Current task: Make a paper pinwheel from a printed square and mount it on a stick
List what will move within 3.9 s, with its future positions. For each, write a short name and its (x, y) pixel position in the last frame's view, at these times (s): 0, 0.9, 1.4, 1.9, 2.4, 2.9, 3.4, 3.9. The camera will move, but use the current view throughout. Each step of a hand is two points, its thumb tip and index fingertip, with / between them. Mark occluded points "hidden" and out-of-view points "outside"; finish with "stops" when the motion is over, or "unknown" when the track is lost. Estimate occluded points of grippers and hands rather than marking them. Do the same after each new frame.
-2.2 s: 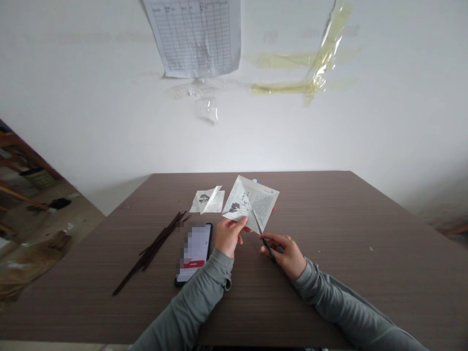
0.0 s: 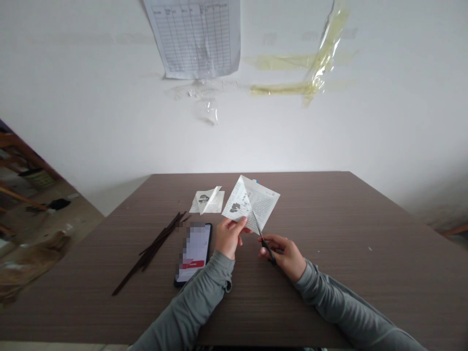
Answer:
printed paper square with diagonal cuts: (251, 204) (260, 217) (264, 217) stops
black-handled scissors: (264, 241) (282, 227) (291, 221) (290, 220) (288, 223) stops
left hand: (251, 214)/(245, 220) (254, 225)/(249, 228) (258, 227)/(252, 230) (261, 229)/(253, 233) (253, 226)/(248, 231) (259, 224)/(247, 226) (255, 225)/(248, 227) (263, 230)/(253, 229)

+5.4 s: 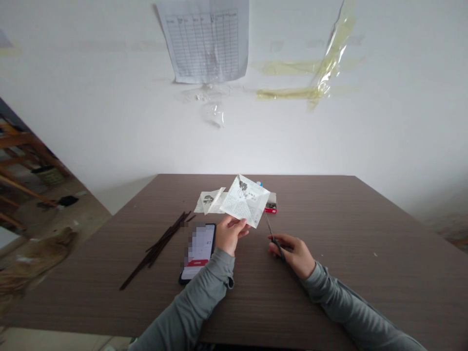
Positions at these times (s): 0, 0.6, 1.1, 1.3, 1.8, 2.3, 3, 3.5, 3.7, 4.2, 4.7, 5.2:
black-handled scissors: (273, 239) (268, 246) stops
right hand: (264, 245)/(266, 242) (258, 255)/(261, 253) (256, 260)/(260, 255) stops

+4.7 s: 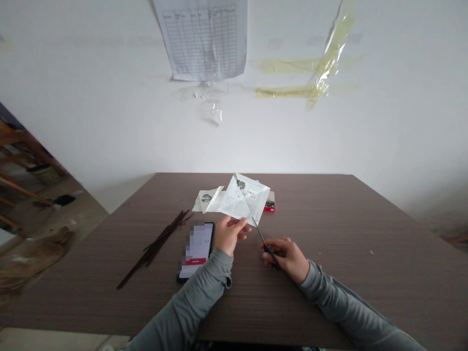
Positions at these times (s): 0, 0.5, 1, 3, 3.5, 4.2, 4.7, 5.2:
left hand: (252, 217)/(242, 219) (253, 218)/(243, 219) (253, 220)/(245, 220) (254, 223)/(248, 221) stops
right hand: (254, 257)/(258, 253) (254, 256)/(258, 251) (255, 253)/(258, 250) (255, 250)/(258, 248) (254, 251)/(258, 248) (255, 250)/(258, 248) (256, 248)/(258, 246) (257, 245)/(258, 245)

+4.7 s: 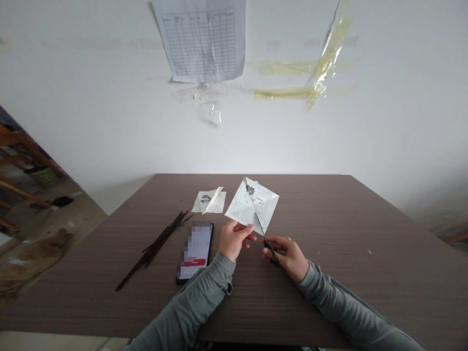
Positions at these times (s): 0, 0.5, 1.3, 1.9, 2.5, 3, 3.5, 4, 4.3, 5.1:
printed paper square with diagonal cuts: (252, 205) (253, 204) (253, 205) (255, 206) (254, 206) (254, 207) (253, 207) (246, 205) (243, 208) (262, 224)
black-handled scissors: (266, 241) (267, 240) (267, 240) (266, 240) (266, 240) (266, 240) (265, 241) (264, 243) (271, 247) (293, 221)
left hand: (258, 225)/(251, 225) (256, 226)/(250, 224) (258, 225)/(251, 224) (259, 227)/(251, 225) (259, 227)/(252, 225) (256, 226)/(251, 224) (252, 219)/(247, 222) (248, 213)/(242, 219) (247, 214)/(241, 219) (261, 230)/(257, 231)
right hand: (257, 249)/(258, 247) (257, 247)/(258, 247) (257, 247)/(258, 246) (256, 249)/(259, 246) (256, 249)/(258, 247) (256, 245)/(259, 245) (255, 250)/(259, 247) (256, 255)/(258, 249) (263, 257)/(260, 251) (283, 226)/(286, 219)

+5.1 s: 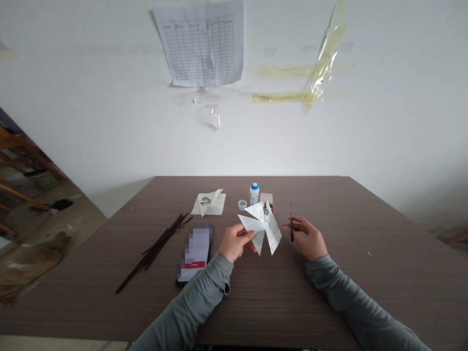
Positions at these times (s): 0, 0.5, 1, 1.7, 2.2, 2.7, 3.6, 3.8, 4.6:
printed paper square with diagonal cuts: (262, 225) (264, 226) (269, 215) (266, 219) (263, 216) (263, 220) (262, 218) (256, 212) (241, 203)
black-handled scissors: (292, 222) (288, 227) (292, 221) (290, 224) (285, 226) (287, 225) (286, 224) (286, 225) (275, 242)
left hand: (261, 232)/(257, 232) (262, 229)/(253, 233) (268, 236)/(257, 239) (260, 234)/(251, 235) (263, 232)/(256, 231) (260, 234)/(256, 232) (262, 236)/(256, 232) (257, 231)/(251, 228) (247, 221)/(240, 218)
right hand: (282, 227)/(285, 220) (279, 231)/(283, 224) (281, 226)/(287, 222) (278, 227)/(285, 222) (273, 231)/(281, 225) (273, 232)/(283, 224) (273, 232)/(282, 223) (274, 230)/(280, 225) (264, 247)/(269, 243)

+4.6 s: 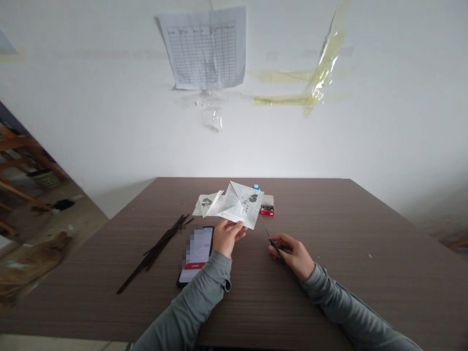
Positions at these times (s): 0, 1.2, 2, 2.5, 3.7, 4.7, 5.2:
right hand: (263, 248)/(267, 245) (259, 258)/(263, 255) stops

